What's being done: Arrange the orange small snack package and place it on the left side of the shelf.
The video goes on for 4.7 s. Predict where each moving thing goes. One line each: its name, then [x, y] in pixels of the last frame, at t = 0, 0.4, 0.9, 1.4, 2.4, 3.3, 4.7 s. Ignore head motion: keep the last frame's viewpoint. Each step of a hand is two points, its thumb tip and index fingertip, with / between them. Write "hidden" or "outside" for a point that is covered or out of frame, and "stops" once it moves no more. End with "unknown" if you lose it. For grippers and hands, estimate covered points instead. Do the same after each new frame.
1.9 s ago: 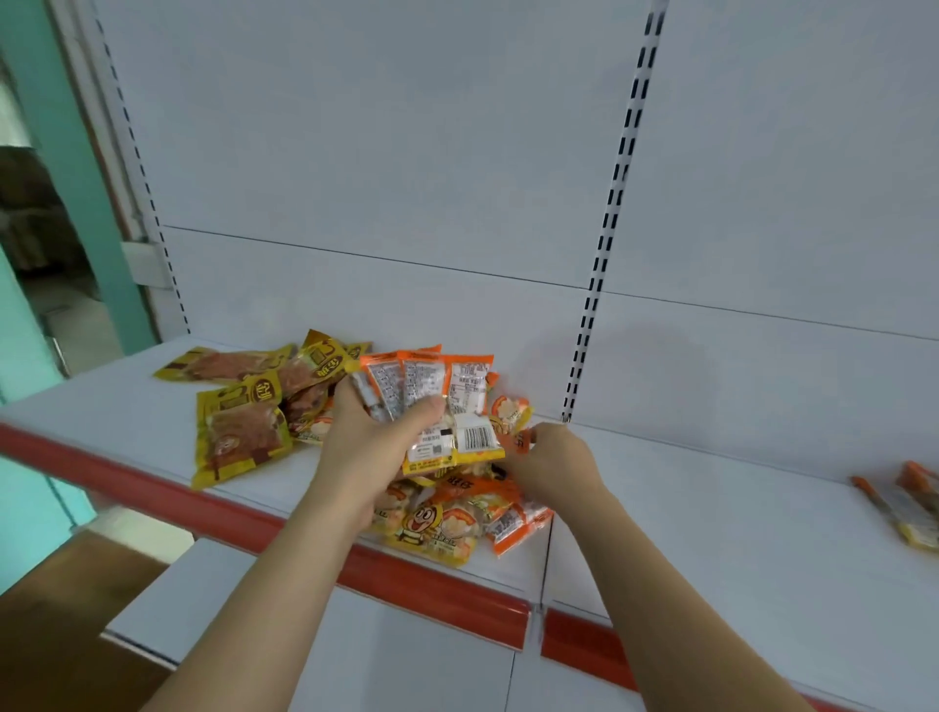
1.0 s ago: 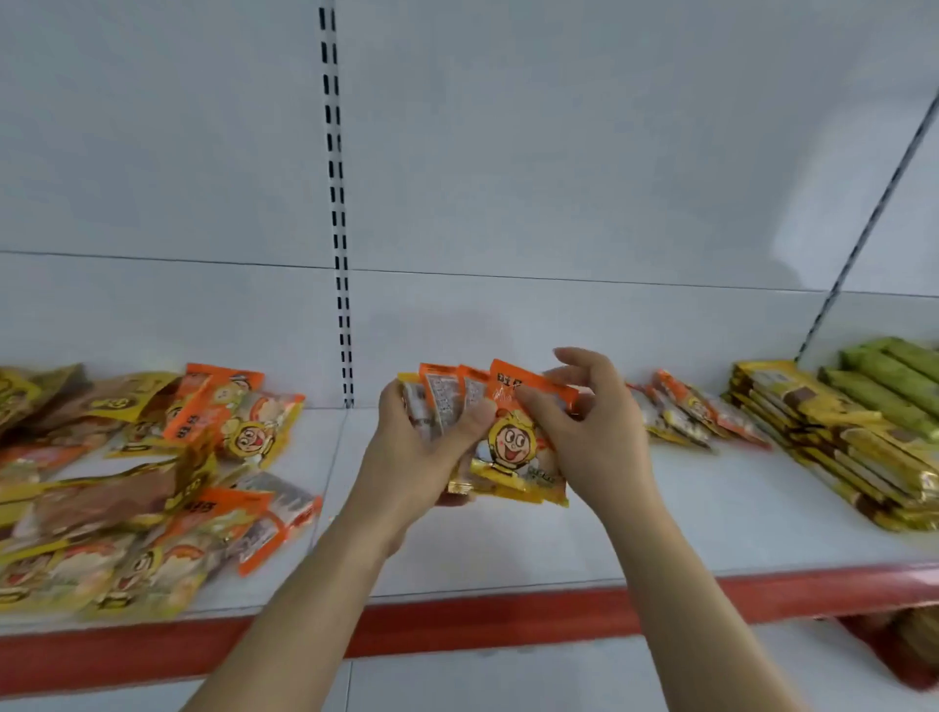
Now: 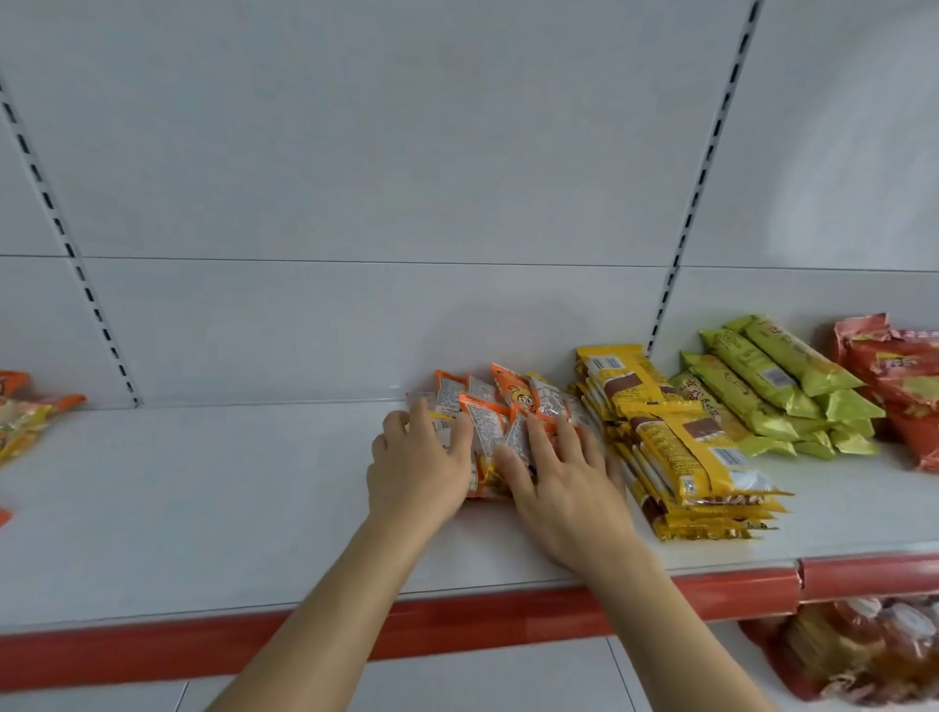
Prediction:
left hand: [465, 415]/[421, 395] [467, 417]/[409, 385] [200, 444]/[164, 387] outside outside outside outside
right hand: [506, 446]/[530, 412] [498, 436]/[529, 394] [206, 469]/[281, 412] outside outside outside outside

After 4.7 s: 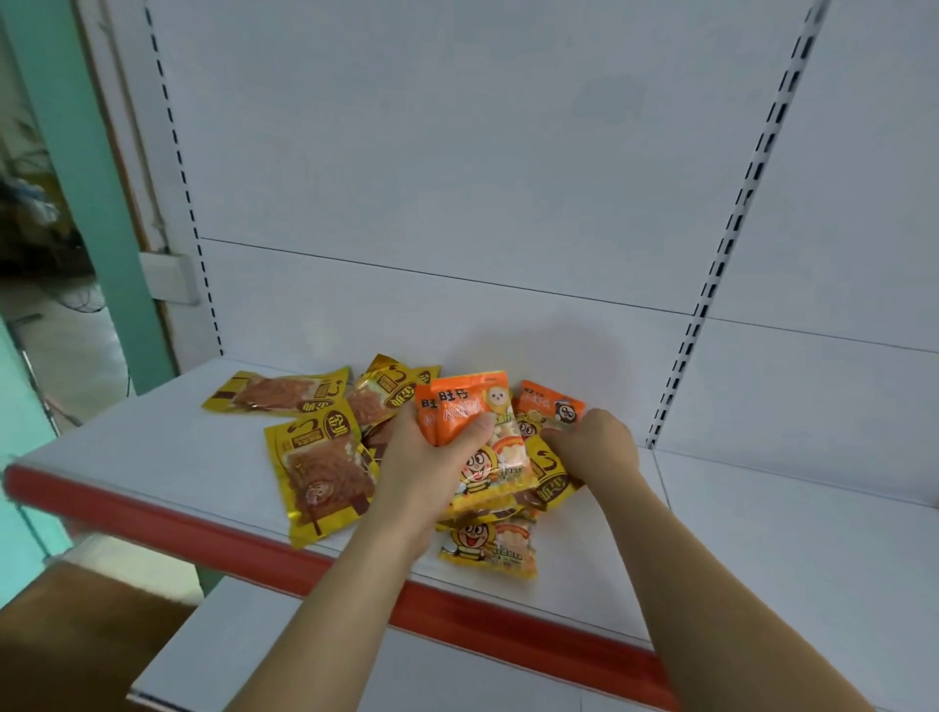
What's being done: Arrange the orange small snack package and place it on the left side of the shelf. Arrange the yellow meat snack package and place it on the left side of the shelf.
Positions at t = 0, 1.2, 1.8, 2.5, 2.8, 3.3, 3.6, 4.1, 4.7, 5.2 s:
bunch of orange snack packets: [477, 440] [512, 422] [688, 467] outside outside outside outside outside outside hidden
left hand: [492, 417]/[460, 396] [503, 403]/[439, 363] [663, 442]/[567, 379] outside outside outside outside outside [684, 489]/[625, 429] [484, 487]/[448, 445]
right hand: [549, 429]/[569, 445] [584, 452]/[604, 436] [732, 485]/[737, 435] outside outside outside outside outside [728, 513]/[724, 451] [532, 472]/[545, 447]

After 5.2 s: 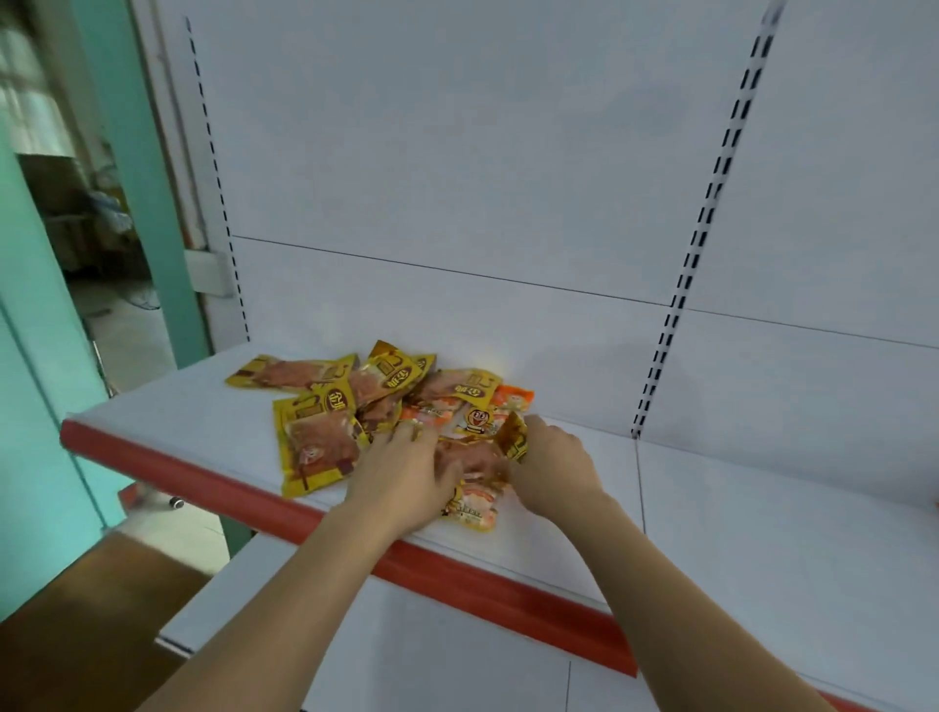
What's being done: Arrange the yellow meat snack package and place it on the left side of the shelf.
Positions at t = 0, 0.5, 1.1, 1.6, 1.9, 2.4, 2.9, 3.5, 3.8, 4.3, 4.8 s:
bunch of yellow meat snack packets: [352, 404] [445, 381] [357, 362] [344, 366] [310, 390] [301, 374] [301, 380] [304, 364] [319, 365] [290, 363] [250, 357]
left hand: [458, 459]/[431, 422] [434, 362]/[425, 362] [331, 342]/[328, 336] [318, 342]/[310, 335] [258, 358]/[258, 340] [240, 339]/[238, 305] [258, 355]/[248, 313] [245, 306]/[269, 300] [287, 352]/[279, 314] [251, 343]/[231, 304] [207, 333]/[189, 307]
right hand: [504, 448]/[521, 428] [497, 326]/[488, 315] [475, 317]/[468, 324] [382, 342]/[393, 337] [305, 434]/[347, 433] [256, 353]/[278, 374] [330, 381]/[371, 397] [286, 363]/[294, 337] [334, 350]/[357, 328] [319, 334]/[344, 310] [276, 343]/[290, 320]

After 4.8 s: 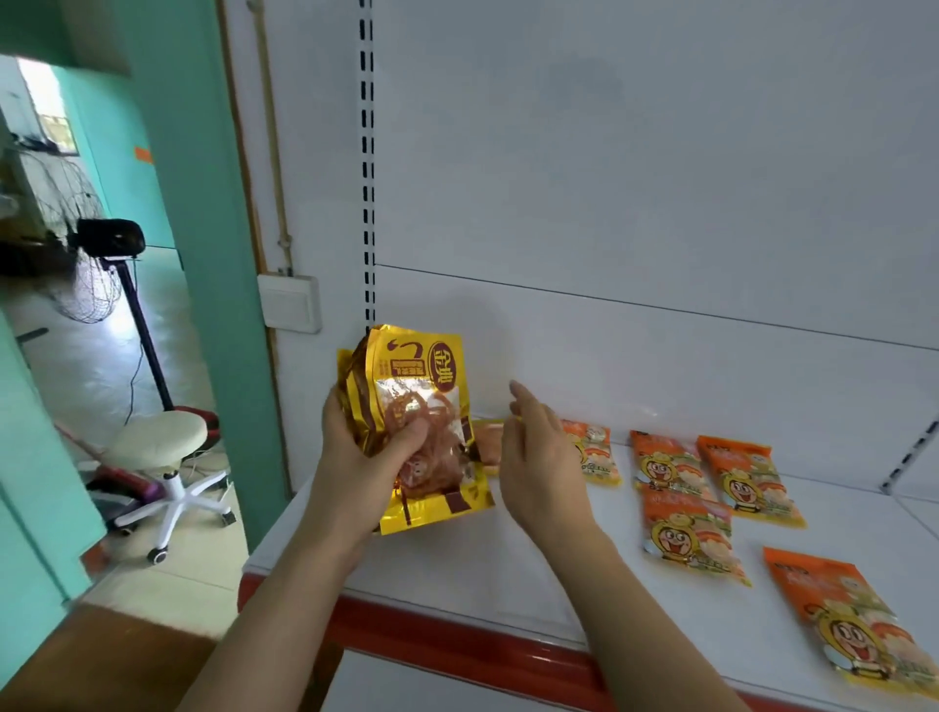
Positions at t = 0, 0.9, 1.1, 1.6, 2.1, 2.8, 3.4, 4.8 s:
bunch of yellow meat snack packets: [418, 427] [457, 435] [516, 447] [782, 528] outside outside [925, 512] outside
bunch of orange snack packets: [851, 621] [851, 621] [851, 621] [851, 621] [851, 621] [851, 621] [851, 621] [709, 522]
left hand: [429, 420]/[371, 376] [458, 429]/[390, 377] [542, 437]/[486, 387] [890, 517]/[827, 444] outside outside outside [678, 490]/[666, 493]
right hand: [509, 422]/[507, 385] [543, 404]/[567, 415] [557, 450]/[538, 452] outside outside outside outside [737, 510]/[758, 546]

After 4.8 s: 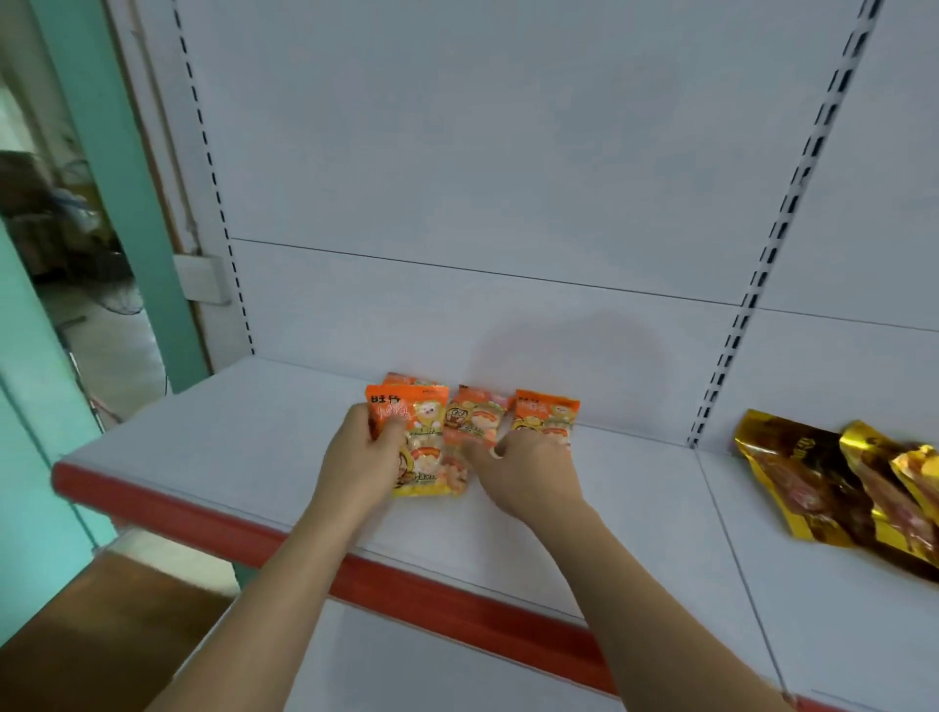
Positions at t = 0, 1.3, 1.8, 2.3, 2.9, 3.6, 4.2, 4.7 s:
bunch of orange snack packets: [417, 439] [423, 394] [373, 386] [334, 371] [322, 386] [908, 578] outside outside
left hand: [396, 412]/[399, 417] [409, 352]/[406, 367] [369, 363]/[354, 365] [341, 336]/[331, 331] [318, 361]/[304, 345] [844, 482]/[787, 410] outside outside
right hand: [471, 438]/[498, 473] [430, 406]/[427, 385] [468, 412]/[475, 388] [365, 377]/[340, 353] [433, 395]/[429, 372] outside outside outside

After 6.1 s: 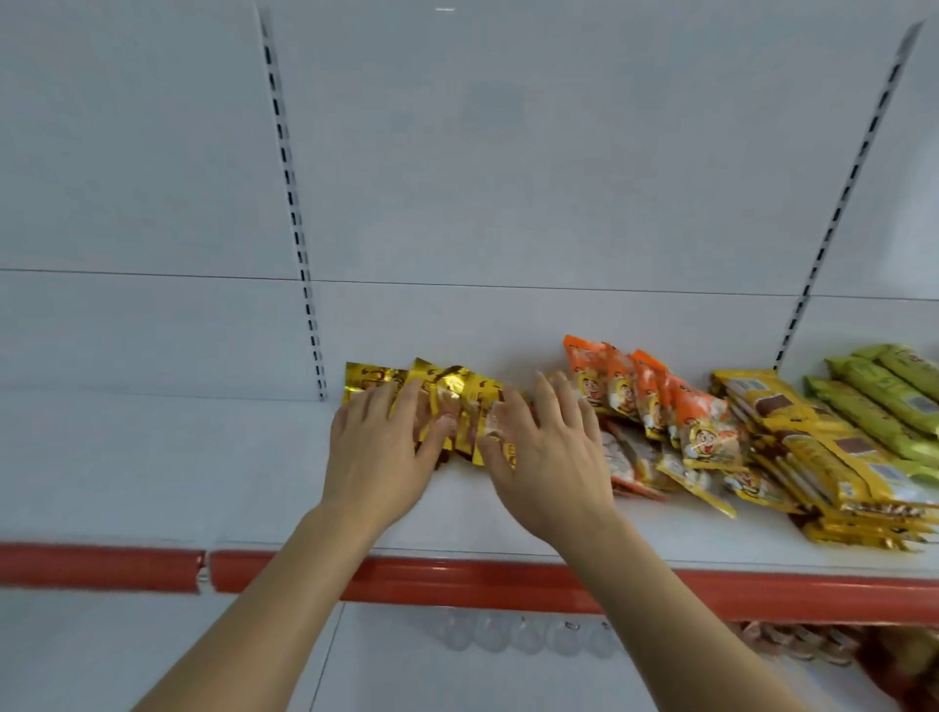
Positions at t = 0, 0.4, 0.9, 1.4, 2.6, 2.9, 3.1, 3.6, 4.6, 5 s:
bunch of yellow meat snack packets: [448, 408] [470, 411] [480, 418] [452, 426] [414, 442] [417, 449] [422, 446] [274, 443] [85, 419] [80, 436]
yellow meat snack packet: hidden hidden hidden hidden [430, 383] [433, 406] [380, 382] [58, 398] outside outside
left hand: [442, 416]/[411, 390] [412, 451]/[404, 421] [455, 389]/[455, 432] [398, 379]/[398, 374] [355, 379]/[363, 381] [331, 390]/[340, 395] [301, 390]/[315, 393] [51, 410]/[77, 395] outside outside
right hand: [484, 431]/[508, 388] [465, 476]/[488, 412] [515, 433]/[495, 381] [454, 426]/[480, 406] [433, 405]/[441, 402] [450, 447]/[463, 427] [398, 410]/[396, 382] [41, 432]/[52, 398] outside outside

